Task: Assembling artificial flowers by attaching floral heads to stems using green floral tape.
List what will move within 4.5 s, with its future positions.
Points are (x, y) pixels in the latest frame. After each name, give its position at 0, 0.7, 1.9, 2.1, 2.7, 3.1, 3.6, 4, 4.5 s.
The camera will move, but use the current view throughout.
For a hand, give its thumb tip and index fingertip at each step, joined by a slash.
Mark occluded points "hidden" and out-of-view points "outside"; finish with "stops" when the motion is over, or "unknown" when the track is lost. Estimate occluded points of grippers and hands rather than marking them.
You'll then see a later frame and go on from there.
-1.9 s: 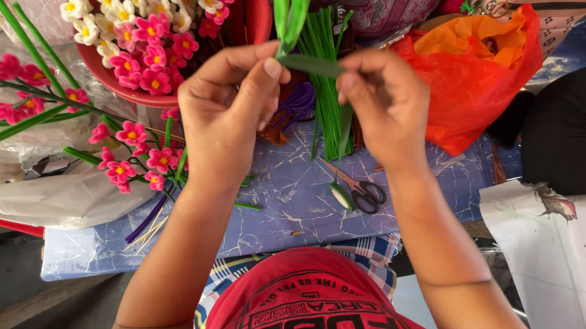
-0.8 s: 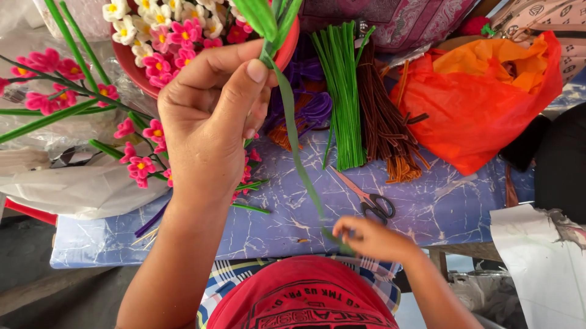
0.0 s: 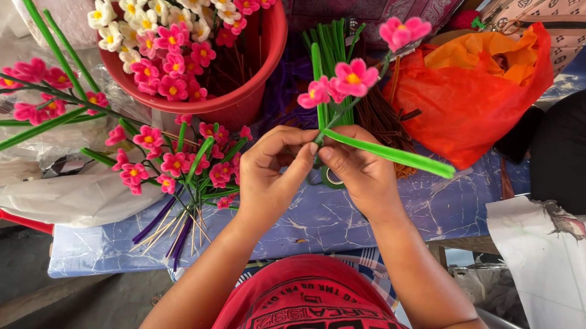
pink flower sprig with green leaves: (330, 124) (325, 131) (327, 136) (325, 137) (320, 138) (326, 141) (327, 138) (320, 133) (316, 130)
left hand: (314, 145)/(317, 135) (308, 144)/(310, 136) (311, 152)/(313, 144) (313, 152)/(312, 146) (305, 152)/(307, 152) (315, 155)/(311, 150) (309, 154)/(312, 147) (305, 153)/(308, 144) (305, 156)/(306, 146)
right hand: (320, 151)/(320, 139) (320, 146)/(316, 142) (319, 150)/(321, 152) (319, 151)/(319, 152) (314, 152)/(315, 148) (320, 156)/(323, 156) (318, 151)/(319, 158) (313, 151)/(312, 147) (316, 148)/(315, 147)

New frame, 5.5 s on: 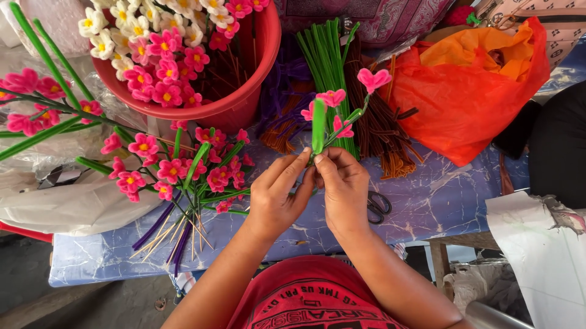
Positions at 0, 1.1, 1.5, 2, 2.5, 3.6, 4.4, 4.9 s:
pink flower sprig with green leaves: (325, 142) (316, 136) (312, 136) (317, 137) (320, 134) (315, 125) (326, 111) (335, 104)
left hand: (310, 163)/(311, 148) (301, 153)/(306, 145) (300, 153)/(308, 149) (301, 152)/(313, 157) (302, 151)/(312, 159) (301, 146)/(307, 153) (318, 134)/(320, 140) (322, 125)/(329, 136)
right hand: (315, 158)/(312, 162) (312, 153)/(310, 150) (315, 150)/(314, 147) (311, 150)/(305, 152) (316, 149)/(311, 150) (315, 142)/(310, 145) (337, 124)/(330, 129) (337, 113)/(332, 124)

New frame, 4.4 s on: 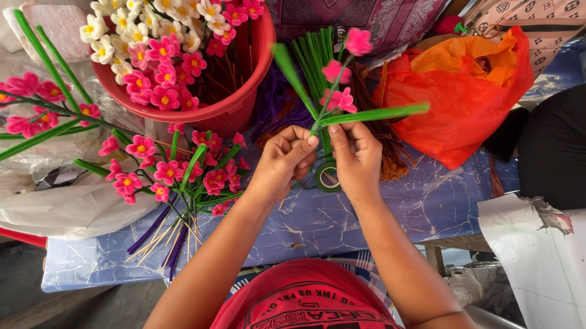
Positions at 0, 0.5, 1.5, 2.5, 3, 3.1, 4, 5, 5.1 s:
pink flower sprig with green leaves: (321, 115) (330, 108) (328, 105) (330, 109) (338, 116) (340, 116) (340, 111) (335, 113) (337, 115)
left hand: (314, 136)/(316, 142) (318, 128)/(325, 138) (314, 129)/(319, 136) (314, 130)/(321, 139) (320, 136)/(331, 147) (325, 140)/(329, 145) (316, 134)/(325, 145) (319, 140)/(323, 148) (319, 141)/(325, 152)

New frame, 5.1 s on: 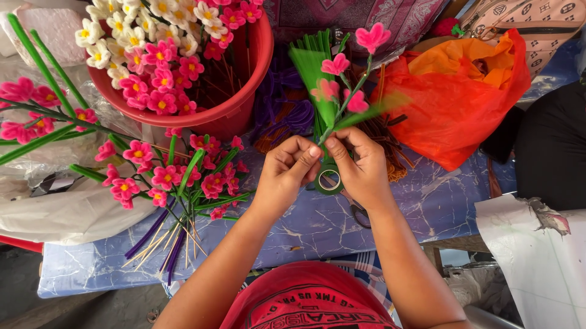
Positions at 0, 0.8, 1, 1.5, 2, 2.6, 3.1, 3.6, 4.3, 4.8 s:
pink flower sprig with green leaves: (335, 119) (334, 115) (334, 117) (334, 116) (332, 116) (331, 114) (331, 110) (334, 110) (327, 110) (313, 106)
left hand: (317, 145)/(324, 155) (313, 142)/(325, 153) (315, 143)/(324, 153) (316, 143)/(324, 152) (311, 141)/(318, 152) (308, 141)/(317, 151) (307, 139)/(312, 143) (311, 144)/(313, 148) (312, 142)/(310, 146) (298, 134)/(298, 143)
right hand: (328, 138)/(324, 140) (328, 138)/(322, 140) (328, 138)/(323, 142) (326, 137)/(321, 142) (323, 139)/(317, 143) (322, 140)/(316, 141) (323, 144)/(314, 155) (325, 144)/(315, 158) (315, 158)/(313, 154) (358, 223)/(370, 209)

